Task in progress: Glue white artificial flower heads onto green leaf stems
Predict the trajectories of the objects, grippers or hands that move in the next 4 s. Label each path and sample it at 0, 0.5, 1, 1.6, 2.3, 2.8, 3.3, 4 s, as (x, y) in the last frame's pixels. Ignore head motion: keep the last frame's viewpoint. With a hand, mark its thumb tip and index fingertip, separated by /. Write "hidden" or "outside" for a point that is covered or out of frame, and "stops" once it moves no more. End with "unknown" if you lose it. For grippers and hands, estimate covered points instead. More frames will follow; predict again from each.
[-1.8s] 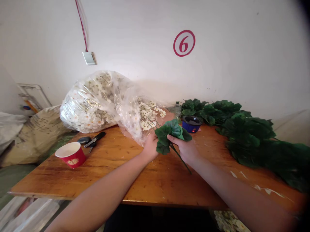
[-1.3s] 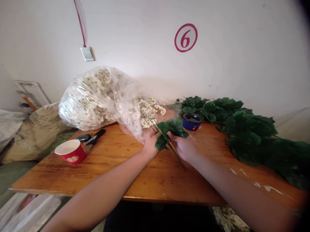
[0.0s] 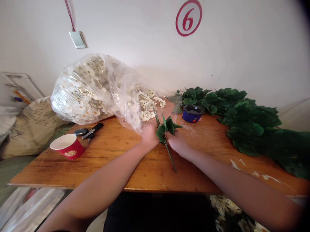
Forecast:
green leaf stem with wire branches: (166, 130) (167, 133) (164, 128) (161, 121) (161, 121) (163, 122) (163, 120) (161, 115)
left hand: (163, 128)/(164, 128) (164, 126)/(163, 132) (161, 127)/(161, 129) (162, 118)/(162, 122) (159, 119)/(158, 123) (160, 121)/(160, 128) (160, 119)/(161, 129) (140, 110)/(146, 109)
right hand: (163, 132)/(164, 136) (161, 134)/(168, 139) (163, 130)/(166, 137) (163, 134)/(166, 137) (163, 136)/(164, 140) (164, 136)/(161, 136) (164, 134)/(164, 138) (169, 125)/(169, 128)

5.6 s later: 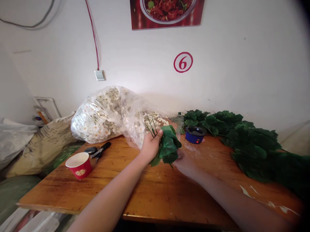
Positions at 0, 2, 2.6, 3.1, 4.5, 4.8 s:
green leaf stem with wire branches: (166, 145) (161, 160) (162, 160) hidden (161, 160) (161, 160)
white artificial flower cluster: hidden (153, 136) (160, 137) (167, 136) (174, 136) (176, 135)
left hand: (164, 131)/(163, 139) (162, 147)/(160, 151) (164, 145)/(162, 142) unknown

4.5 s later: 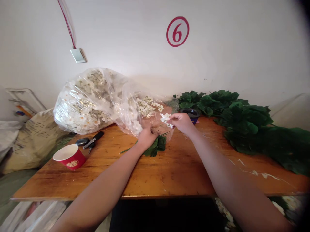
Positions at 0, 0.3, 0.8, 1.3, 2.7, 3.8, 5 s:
white artificial flower cluster: (167, 120) (169, 119) (189, 105) (190, 106) (170, 126) stops
left hand: (159, 133)/(156, 129) (158, 133)/(158, 133) (158, 133)/(156, 135) (157, 133)/(156, 135) (159, 135)/(158, 137) stops
right hand: (166, 122)/(167, 122) (169, 119)/(170, 120) (189, 107)/(189, 105) (190, 108)/(191, 107) (169, 127)/(171, 128) stops

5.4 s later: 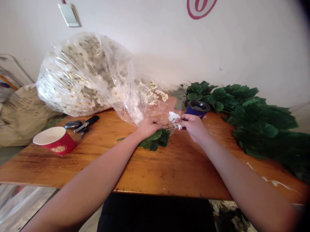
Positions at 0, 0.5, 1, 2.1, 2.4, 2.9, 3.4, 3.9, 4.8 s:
left hand: (162, 126)/(159, 129) (162, 127)/(160, 130) (162, 127)/(160, 129) (163, 128)/(163, 129) (164, 127)/(160, 130) (162, 128)/(161, 130) (164, 127)/(160, 129) (163, 128)/(160, 129) (164, 133)/(158, 123)

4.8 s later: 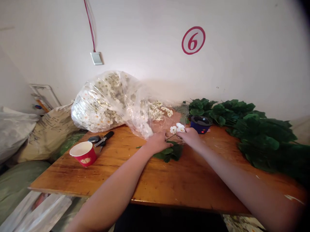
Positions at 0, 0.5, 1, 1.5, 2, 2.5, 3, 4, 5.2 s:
white artificial flower cluster: (178, 129) (179, 133) (177, 133) (177, 132) (171, 124) (179, 131) (179, 130) (183, 132) (179, 131)
white artificial flower cluster: hidden hidden hidden (177, 115) (178, 126) (185, 135) (189, 129) (198, 122) (205, 112)
left hand: (173, 146)/(167, 137) (171, 144)/(169, 141) (168, 144)/(169, 143) (167, 141)/(169, 140) (171, 133)/(171, 138) (174, 140)/(175, 145) (176, 140)/(174, 142) (178, 143)/(177, 144) (176, 138)/(174, 138)
right hand: (177, 133)/(179, 136) (162, 114)/(163, 113) unknown

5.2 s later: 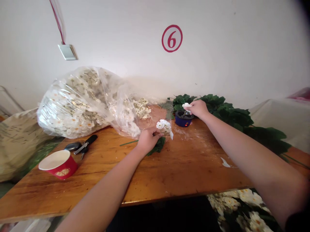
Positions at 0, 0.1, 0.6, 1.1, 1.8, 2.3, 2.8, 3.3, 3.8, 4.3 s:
green leaf stem with wire branches: (156, 144) (156, 144) (156, 141) (156, 142) (157, 142) (157, 142) (157, 143) (156, 142) (160, 137) (158, 134)
white artificial flower cluster: (165, 127) (164, 127) (163, 125) (163, 126) (163, 127) (163, 126) (162, 127) (162, 126) (168, 120) (170, 114)
white artificial flower cluster: (187, 108) (188, 108) (182, 115) (175, 125) (176, 126) (175, 127) (173, 128) (173, 127) (180, 120) (176, 115)
left hand: (162, 134)/(161, 135) (162, 134)/(161, 134) (160, 134)/(159, 133) (161, 135)/(160, 134) (161, 135)/(160, 135) (161, 135)/(161, 135) (160, 136)/(161, 136) (160, 136)/(160, 136) (161, 135)/(155, 127) (159, 127)/(154, 125)
right hand: (185, 108)/(188, 110) (185, 108)/(188, 110) (179, 114)/(181, 116) (173, 125)/(175, 128) (172, 126)/(175, 128) (170, 133)/(172, 128) (167, 134)/(170, 128) (166, 133)/(169, 126) (175, 123)/(178, 123) (180, 118)/(182, 116)

